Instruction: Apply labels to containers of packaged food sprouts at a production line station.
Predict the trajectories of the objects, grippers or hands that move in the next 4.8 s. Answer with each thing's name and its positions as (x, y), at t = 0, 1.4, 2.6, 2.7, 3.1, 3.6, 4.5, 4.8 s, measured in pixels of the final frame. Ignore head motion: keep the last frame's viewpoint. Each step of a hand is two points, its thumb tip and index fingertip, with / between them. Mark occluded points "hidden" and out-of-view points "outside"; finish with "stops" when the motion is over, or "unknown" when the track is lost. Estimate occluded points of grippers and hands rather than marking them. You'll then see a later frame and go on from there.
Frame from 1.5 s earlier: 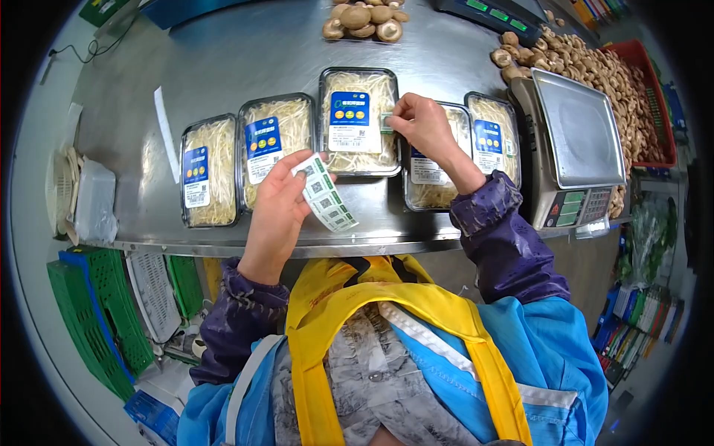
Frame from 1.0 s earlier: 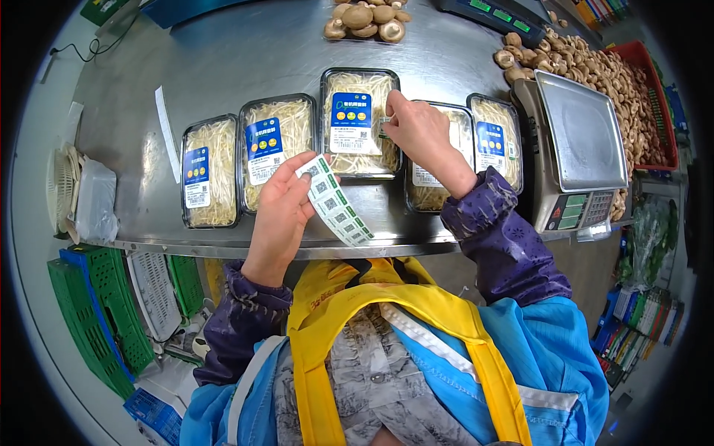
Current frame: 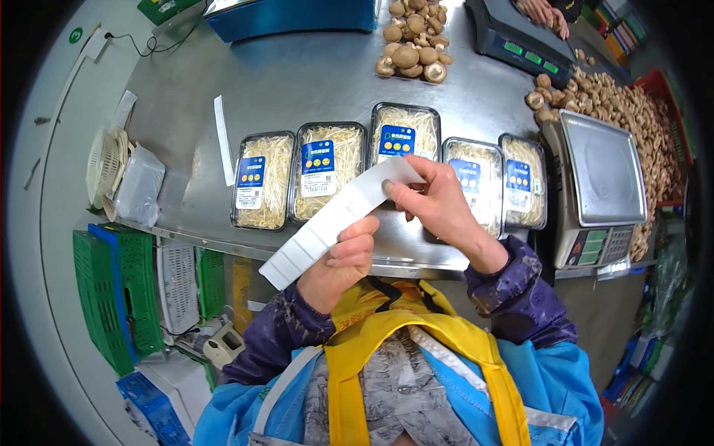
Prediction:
white strip of green QR code labels: (335, 221) (404, 218) (404, 215) (409, 210) (410, 222) (379, 229) (379, 253) (340, 241)
left hand: (348, 211)/(347, 220) (368, 205)/(386, 197) (371, 216)/(387, 213) (381, 221)/(396, 217) (385, 236)/(395, 219) (360, 232)/(368, 234) (362, 221)/(379, 214) (331, 229)/(331, 208)
right hand: (389, 187)/(387, 184) (417, 212)/(416, 209) (416, 204)/(410, 205) (422, 197)/(416, 197) (422, 211)/(419, 214) (396, 237)/(385, 235) (383, 232)/(382, 218) (372, 194)/(379, 197)

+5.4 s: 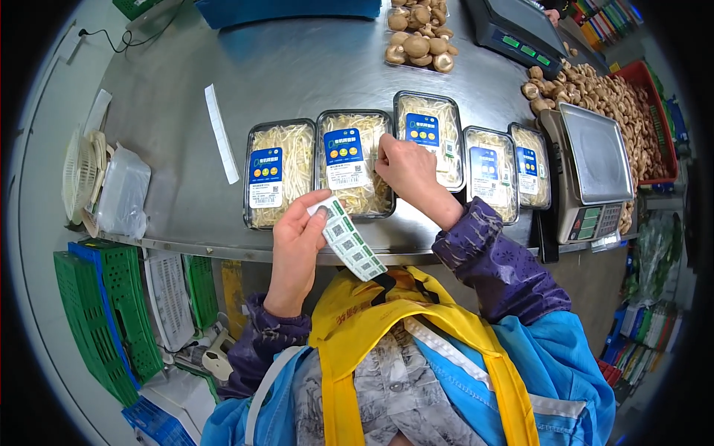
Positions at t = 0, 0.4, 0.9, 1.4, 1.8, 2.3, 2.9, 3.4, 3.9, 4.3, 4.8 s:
white strip of green QR code labels: (347, 239) (347, 241) (297, 243) (290, 262) (275, 268) (270, 179) (288, 73) (287, 78) (311, 76) stops
left hand: (322, 213)/(327, 194) (308, 215)/(329, 204) (262, 240)/(266, 222) (247, 246)/(248, 229) (243, 244)/(242, 224) (224, 168)/(236, 142) (252, 62)/(259, 38) (246, 62)/(236, 46) (231, 160)/(214, 135) (227, 153)/(209, 134) (226, 155)/(220, 138)
right hand: (382, 159)/(390, 155) (335, 227)/(331, 215) (307, 174)/(313, 171) (303, 169)/(313, 169) (309, 172)/(314, 166) (323, 200)/(312, 187) (404, 207)/(401, 196) (416, 207)/(413, 197) (380, 211)/(377, 201) (320, 212)/(320, 202) (310, 219)/(309, 207)

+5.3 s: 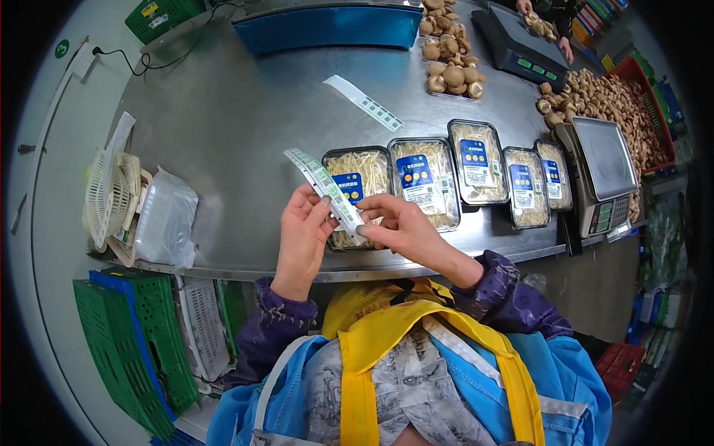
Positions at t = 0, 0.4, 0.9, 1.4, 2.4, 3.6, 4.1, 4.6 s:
narrow strip of pale green labels: (325, 192) (339, 210) (373, 246) (367, 242) (310, 244) (356, 210) (377, 229) (428, 235)
small pale green sticker: hidden hidden hidden hidden hidden (407, 180) (407, 155) (405, 159)
left hand: (324, 197)/(324, 183) (335, 209)/(340, 200) (377, 262)/(368, 212) (370, 245)/(370, 213) (318, 243)/(307, 217) (361, 220)/(352, 188) (368, 219)/(369, 192) (396, 194)/(413, 198)
right hand: (363, 227)/(360, 214) (368, 232)/(364, 218) (386, 235)/(379, 220) (380, 235)/(382, 223) (341, 174)/(349, 170) (404, 184)/(412, 183) (408, 156)/(418, 151) (421, 211)/(423, 200)

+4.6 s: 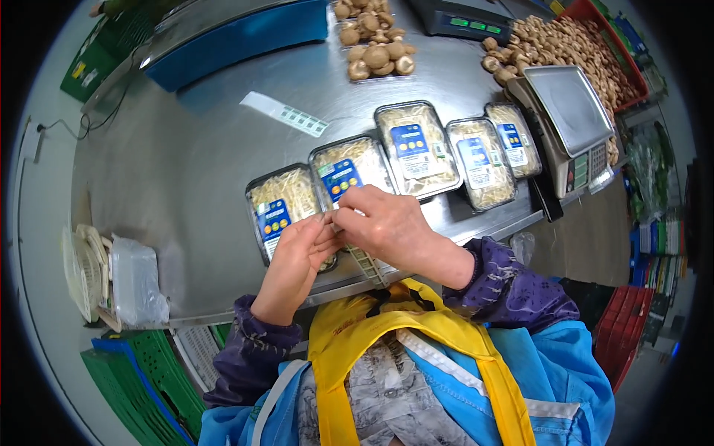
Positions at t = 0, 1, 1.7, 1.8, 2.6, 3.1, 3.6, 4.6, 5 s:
narrow strip of pale green labels: (359, 256) (382, 214) (409, 216) (417, 209) (440, 208) (465, 205) (456, 175) (249, 129) (247, 137)
left hand: (316, 218)/(339, 215) (354, 203)/(351, 175) (391, 220)/(395, 185) (398, 222)/(398, 188) (410, 194)/(415, 172) (418, 179)/(422, 171) (411, 174)/(397, 140) (243, 138)/(229, 128) (213, 201)/(210, 195)
right hand: (349, 229)/(346, 219) (394, 129)/(402, 130) (391, 199)/(396, 192) (402, 196)/(408, 192) (445, 155)/(453, 148) (468, 160)/(471, 158) (496, 126)/(500, 129) (521, 151)/(523, 152) (519, 171)/(520, 174)

